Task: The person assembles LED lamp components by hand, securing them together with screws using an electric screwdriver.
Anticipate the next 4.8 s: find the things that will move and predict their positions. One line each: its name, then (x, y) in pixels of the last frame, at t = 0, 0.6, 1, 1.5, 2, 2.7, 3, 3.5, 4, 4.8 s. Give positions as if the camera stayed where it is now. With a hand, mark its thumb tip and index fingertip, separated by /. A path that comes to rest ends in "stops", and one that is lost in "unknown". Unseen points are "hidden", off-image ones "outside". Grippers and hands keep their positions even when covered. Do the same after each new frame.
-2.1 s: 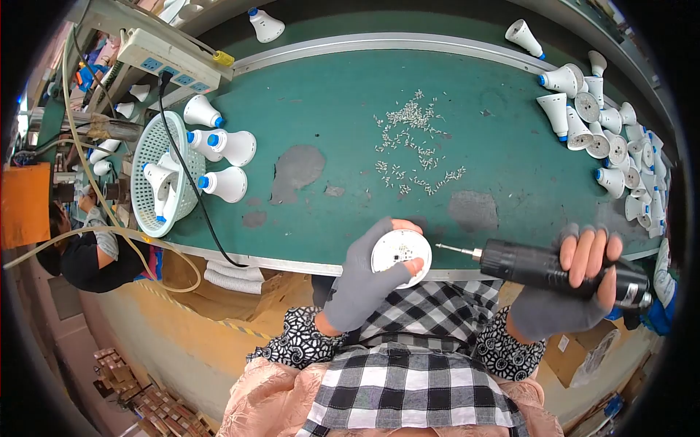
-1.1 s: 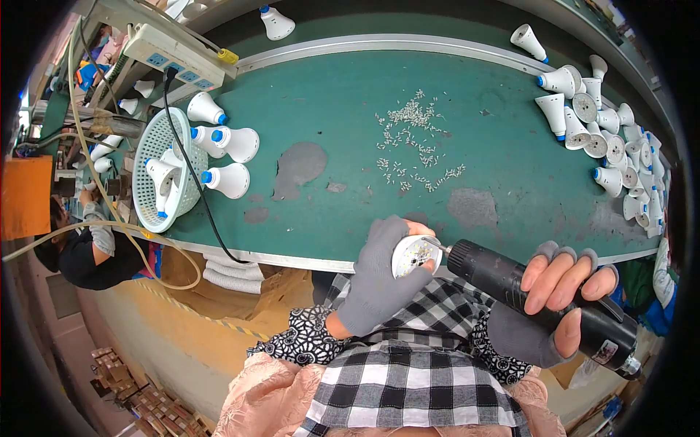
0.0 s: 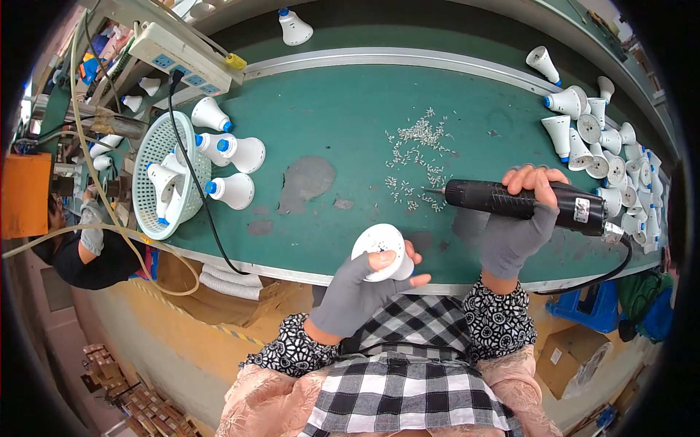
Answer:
black electric screwdriver: (525, 203) (534, 213) (553, 250) (555, 254) (560, 263) (533, 321) (529, 319) (530, 319) (577, 265) (540, 299)
white LED lamp with blue base: (381, 253) (395, 259) (416, 288) (417, 289) (414, 280) (406, 261) (408, 263) (412, 266) (447, 79) (550, 54)
white LED lamp with blue base: (294, 27) (294, 27) (294, 27) (294, 27) (294, 27) (294, 27) (294, 27) (294, 27) (294, 27) (313, 31)
left hand: (390, 256)/(406, 243) (410, 270)/(410, 235) (428, 301)/(441, 261) (423, 299)/(445, 262) (429, 291)/(434, 256) (422, 264)/(413, 237) (422, 266)/(412, 240) (427, 271)/(419, 246) (453, 86)/(448, 75) (313, 41)/(314, 32)
right hand: (545, 182)/(547, 171) (566, 193)/(563, 186) (596, 232)/(592, 222) (596, 236)/(594, 223) (604, 259)/(605, 237) (563, 355)/(583, 324) (553, 349)/(579, 321) (534, 343)/(565, 318) (597, 255)/(597, 242) (563, 279)/(564, 267)

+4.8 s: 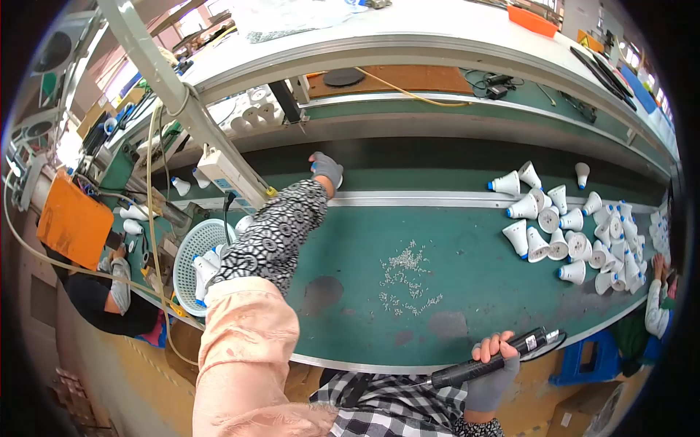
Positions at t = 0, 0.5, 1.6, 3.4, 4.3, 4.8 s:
black electric screwdriver: (490, 361) (472, 335) (478, 305) (482, 305) stops
white LED lamp with blue base: (330, 175) (458, 321) (364, 338) (385, 334) (385, 338) (387, 342)
left hand: (330, 181)/(330, 172) (434, 336)/(442, 296) (376, 343)/(384, 339) (395, 345)/(405, 324) (394, 349)/(404, 330) (396, 354)/(409, 334)
right hand: (506, 343)/(508, 336) (459, 329)/(461, 304) (492, 291)/(495, 285) (504, 278)/(501, 284) stops

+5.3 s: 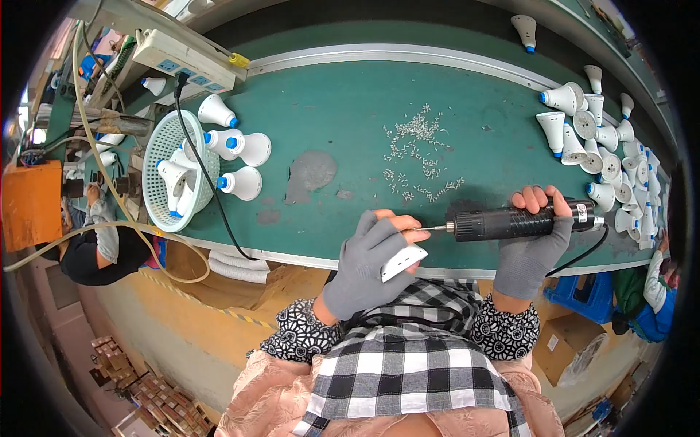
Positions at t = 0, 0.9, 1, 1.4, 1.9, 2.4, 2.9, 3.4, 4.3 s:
black electric screwdriver: (522, 223) (547, 238) (552, 247) (541, 265) (537, 260) (531, 301) (529, 298) (526, 300) (532, 291)
white LED lamp with blue base: (402, 260) (404, 264) (399, 257) (399, 259) (408, 267) (409, 263) (408, 262) (409, 260) (418, 271)
left hand: (414, 259)/(426, 235) (419, 267)/(422, 241) (414, 262)/(415, 237) (415, 260)/(414, 238) (421, 268)/(420, 245) (421, 264)/(418, 240) (421, 262)/(417, 239) (419, 263)/(419, 239) (432, 275)/(430, 249)
right hand: (560, 195)/(554, 193) (590, 237)/(589, 214) (595, 244)/(594, 222) (589, 262)/(587, 240) (582, 256)/(581, 233) (567, 327)/(584, 293) (563, 321)/(582, 288) (556, 325)/(576, 293) (536, 287)/(552, 250)

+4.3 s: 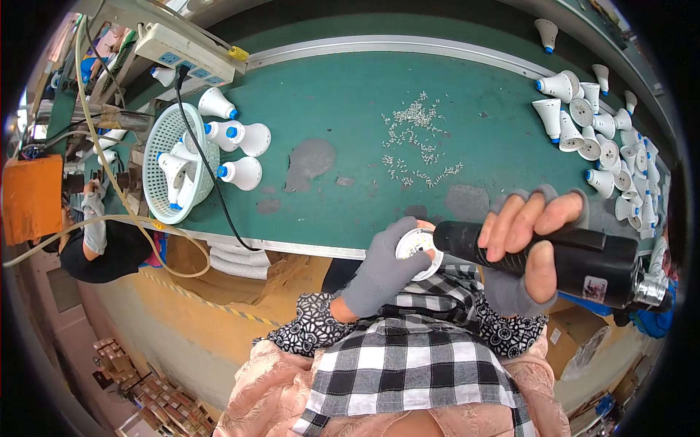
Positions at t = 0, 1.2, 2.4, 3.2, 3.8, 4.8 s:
black electric screwdriver: (536, 257) (500, 165) (529, 189) (526, 191) (527, 194) (542, 254)
white LED lamp with blue base: (419, 253) (379, 226) (407, 225) (405, 227) (405, 231) (393, 223)
left hand: (433, 257)/(430, 232) (393, 234)/(395, 215) (409, 232)/(422, 199) (407, 232)/(420, 200) (407, 237)/(420, 203) (415, 233)/(403, 201)
right hand: (540, 250)/(553, 216) (510, 147)/(518, 135) (563, 165)/(559, 161) (560, 168)/(559, 159) (559, 172)/(559, 162) (578, 253)/(592, 227)

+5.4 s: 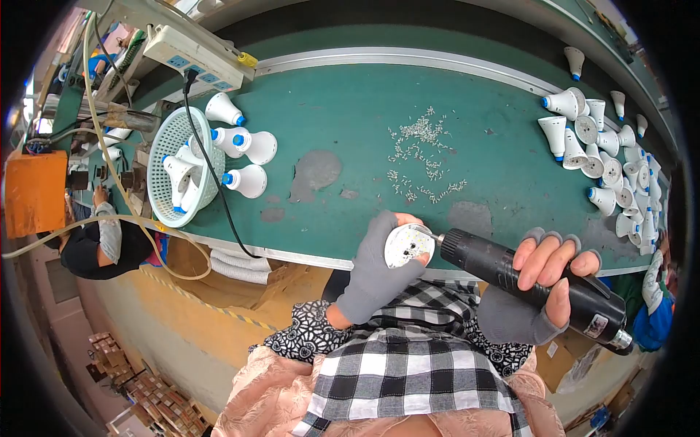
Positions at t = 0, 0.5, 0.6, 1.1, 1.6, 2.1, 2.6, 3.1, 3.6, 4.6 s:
black electric screwdriver: (532, 280) (527, 282) (526, 282) (523, 280) (557, 286) (474, 310) (536, 309) (516, 205) (472, 147) (540, 242)
white LED lamp with blue base: (409, 247) (410, 248) (409, 248) (410, 251) (409, 252) (431, 304) (390, 311) (352, 235) (350, 223) (417, 267)
left hand: (423, 257)/(414, 227) (422, 260)/(414, 228) (421, 260)/(413, 229) (422, 263)/(416, 232) (426, 264)/(420, 234) (437, 331)/(443, 276) (403, 322)/(409, 298) (342, 250)/(356, 216) (338, 243)/(353, 216) (429, 279)/(440, 240)
right hand: (559, 288)/(591, 256) (546, 292)/(579, 261) (545, 292)/(578, 261) (535, 285)/(566, 264) (573, 279)/(595, 254) (449, 317)/(449, 276) (544, 302)/(553, 287) (539, 184)/(538, 178) (488, 127)/(492, 124) (580, 231)/(577, 222)

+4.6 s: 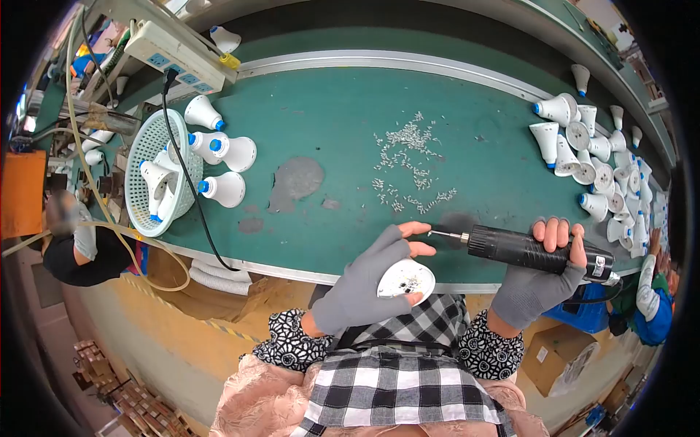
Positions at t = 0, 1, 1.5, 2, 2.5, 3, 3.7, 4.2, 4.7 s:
black electric screwdriver: (538, 252) (543, 287) (548, 293) (542, 311) (534, 316) (537, 296) (538, 282) (539, 283) (547, 296)
white LED lamp with blue base: (406, 283) (417, 307) (418, 305) (403, 282) (408, 283) (406, 289) (414, 305) (414, 308) (404, 289)
left hand: (419, 295)/(430, 254) (422, 316)/(446, 279) (423, 311)/(445, 280) (422, 290)/(416, 264) (421, 290)/(415, 265) (419, 300)/(420, 272) (422, 309)/(439, 283) (419, 309)/(439, 287) (421, 300)/(421, 272)
right hand: (580, 240)/(577, 231) (581, 279)/(582, 265) (578, 290)/(586, 267) (581, 311)/(586, 289) (561, 315)/(582, 292) (579, 286)/(577, 273) (578, 265)/(573, 260) (580, 270)/(577, 261) (589, 302)/(591, 282)

